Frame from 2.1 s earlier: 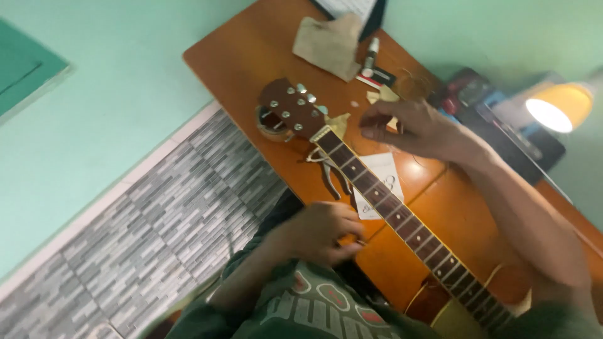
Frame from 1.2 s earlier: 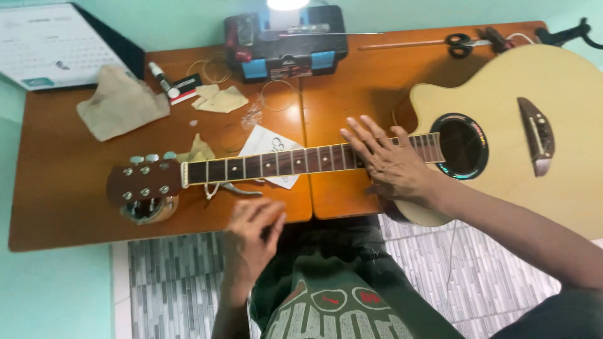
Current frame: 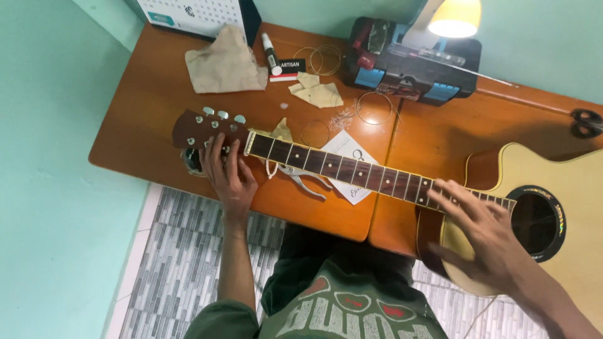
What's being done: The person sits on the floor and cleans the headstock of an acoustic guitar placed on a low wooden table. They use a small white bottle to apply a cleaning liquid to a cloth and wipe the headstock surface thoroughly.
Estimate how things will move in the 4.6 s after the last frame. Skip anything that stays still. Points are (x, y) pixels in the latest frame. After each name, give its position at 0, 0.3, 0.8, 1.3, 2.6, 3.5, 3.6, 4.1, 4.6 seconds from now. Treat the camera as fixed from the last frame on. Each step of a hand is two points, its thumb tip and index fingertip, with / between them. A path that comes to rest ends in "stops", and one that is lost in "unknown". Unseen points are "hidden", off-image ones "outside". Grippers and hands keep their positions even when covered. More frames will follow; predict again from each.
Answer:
small spray bottle with white top: (270, 54) (270, 54) (270, 54) (270, 54) (362, 22) (359, 251) (371, 223) (332, 172) (284, 135)
roll of tape: (193, 161) (210, 161) (212, 154) (209, 157) (219, 153) stops
left hand: (234, 158)/(236, 141) (236, 154)/(175, 144) (247, 152)/(188, 148) (235, 146)/(168, 139) (215, 170)/(157, 159) (186, 241)/(192, 258) (183, 214)/(191, 219) (229, 175)/(241, 173) (236, 177)/(244, 172)
right hand: (432, 252)/(432, 195) (432, 255)/(440, 198) (422, 203)/(412, 166) (418, 234)/(416, 163) (350, 30)/(355, 45) (355, 270)/(355, 275) (373, 234)/(362, 232) (339, 168)/(311, 153) (289, 153)/(268, 102)

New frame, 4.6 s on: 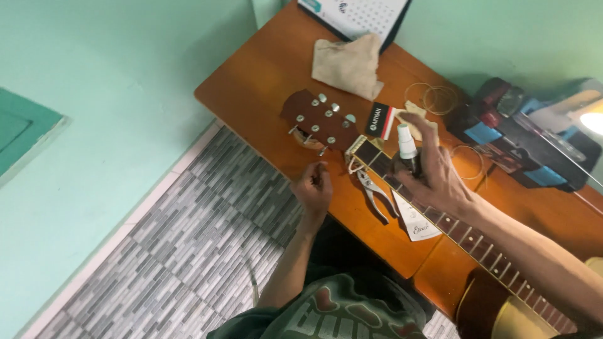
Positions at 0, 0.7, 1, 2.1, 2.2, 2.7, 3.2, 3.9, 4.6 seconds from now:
small spray bottle with white top: (408, 153) (355, 123) (320, 110) (360, 212) (347, 198) (330, 180) (330, 180) (330, 180) (337, 197)
yellow wiping cloth: (379, 145) (379, 145) (379, 145) (379, 145) (383, 142) (405, 126) (426, 111) (409, 130) (425, 147)
black and white Artisan card: (381, 121) (381, 121) (381, 121) (381, 121) (381, 121) (377, 130) (404, 148) stops
left hand: (319, 167)/(327, 166) (317, 166)/(325, 167) (316, 167)/(325, 170) (359, 202)/(344, 178) (343, 192)/(320, 173) (339, 178)/(331, 163) (337, 176)/(336, 165) (339, 178)/(334, 167) (356, 185)/(347, 177)
right hand: (397, 170)/(404, 118) (355, 140)/(350, 113) (327, 121)/(320, 101) (361, 229)/(361, 167) (380, 217)/(368, 166) (379, 149)/(379, 140) (417, 118)/(420, 114) (422, 126)/(415, 130) (445, 135)/(451, 162)

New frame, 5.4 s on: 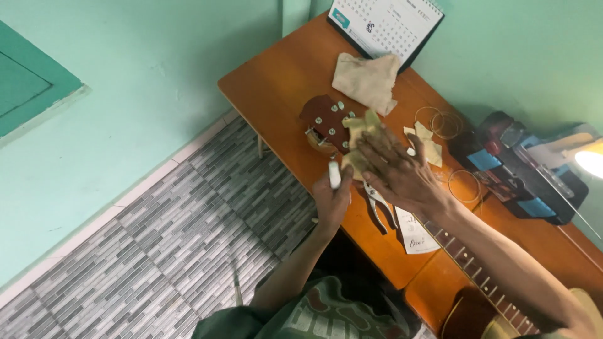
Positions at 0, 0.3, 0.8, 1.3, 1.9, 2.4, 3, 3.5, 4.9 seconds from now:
small spray bottle with white top: (334, 176) (351, 199) stops
yellow wiping cloth: (361, 139) (346, 119) (349, 132) (301, 93) (335, 107) (294, 96) (334, 117) (322, 116) (327, 111)
left hand: (348, 169)/(349, 187) (356, 187)/(356, 193) stops
right hand: (362, 176)/(360, 147) (348, 148)/(340, 127) (360, 162)/(350, 141) (295, 118)/(296, 95) (326, 137)/(325, 115) (291, 111)/(289, 109) (338, 168)/(349, 134) (314, 134)/(331, 117) (327, 106)/(314, 87)

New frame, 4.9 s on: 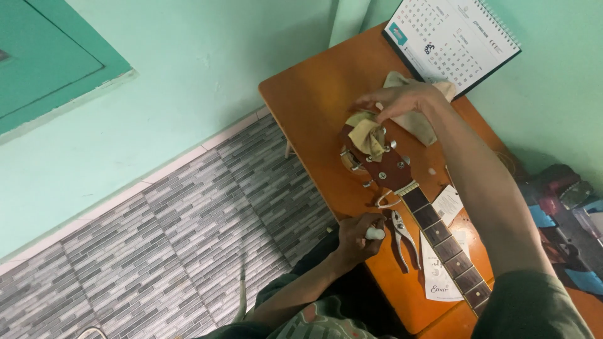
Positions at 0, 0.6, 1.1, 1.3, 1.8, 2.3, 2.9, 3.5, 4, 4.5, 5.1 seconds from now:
yellow wiping cloth: (367, 135) (371, 135) (391, 156) (371, 141) (393, 152) (368, 115) (391, 127) (394, 154) (408, 148) (394, 156) (358, 155)
left hand: (381, 220)/(384, 220) (380, 219)/(383, 219) (382, 216)/(383, 220) (381, 216)/(381, 222) (381, 216)/(382, 222) (379, 217)/(381, 219) (381, 218)/(382, 222) (375, 213)/(374, 236) (381, 222)/(375, 235) (378, 218)/(379, 224) (378, 220)/(383, 220)
right hand: (368, 130)/(356, 106) (353, 115)/(355, 90) (403, 209)/(403, 156) (373, 185)/(375, 135) (385, 218)/(391, 161) (342, 143)/(352, 105) (326, 157)/(367, 105) (346, 208)/(384, 151) (350, 185)/(393, 135) (402, 161)/(394, 142) (375, 168)/(351, 132)

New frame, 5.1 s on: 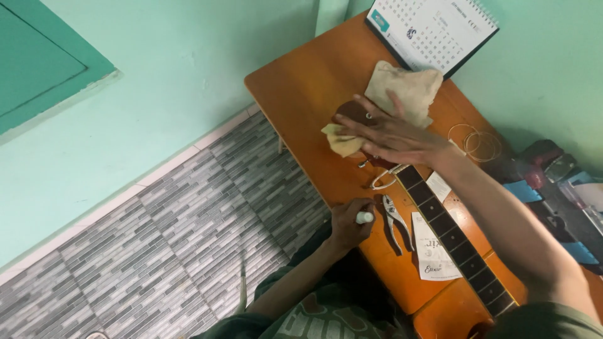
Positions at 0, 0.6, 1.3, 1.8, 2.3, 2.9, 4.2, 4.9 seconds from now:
yellow wiping cloth: (343, 140) (373, 135) (383, 150) (361, 155) (341, 107) (359, 146) (369, 141) (338, 119)
right hand: (360, 151)/(336, 118) (391, 143)/(393, 154) (416, 168)/(395, 130) (395, 169)/(374, 127) (334, 119)/(339, 100) (364, 173)/(369, 124) (370, 185)/(382, 137) (347, 123)/(348, 120)

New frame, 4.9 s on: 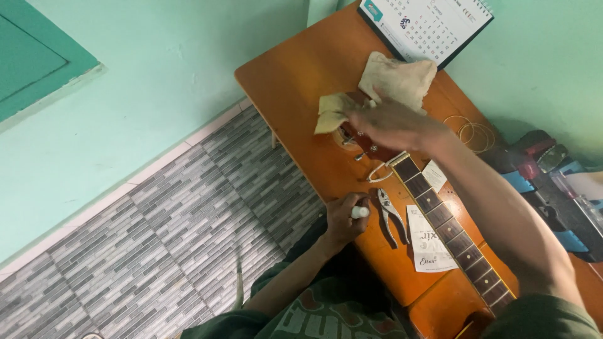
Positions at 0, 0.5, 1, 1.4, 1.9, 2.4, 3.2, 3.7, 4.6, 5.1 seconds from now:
yellow wiping cloth: (333, 112) (376, 139) (335, 119) (331, 121) (358, 132) (328, 112) (392, 134) (369, 107) (349, 113) (332, 118)
right hand: (342, 116)/(343, 113) (372, 228)/(373, 169) (324, 185)/(340, 131) (325, 179)/(343, 126) (363, 185)/(373, 127) (319, 96)/(334, 112) (425, 166)/(396, 152) (371, 119)/(371, 111) (382, 141)/(363, 133) (342, 146)/(339, 117)

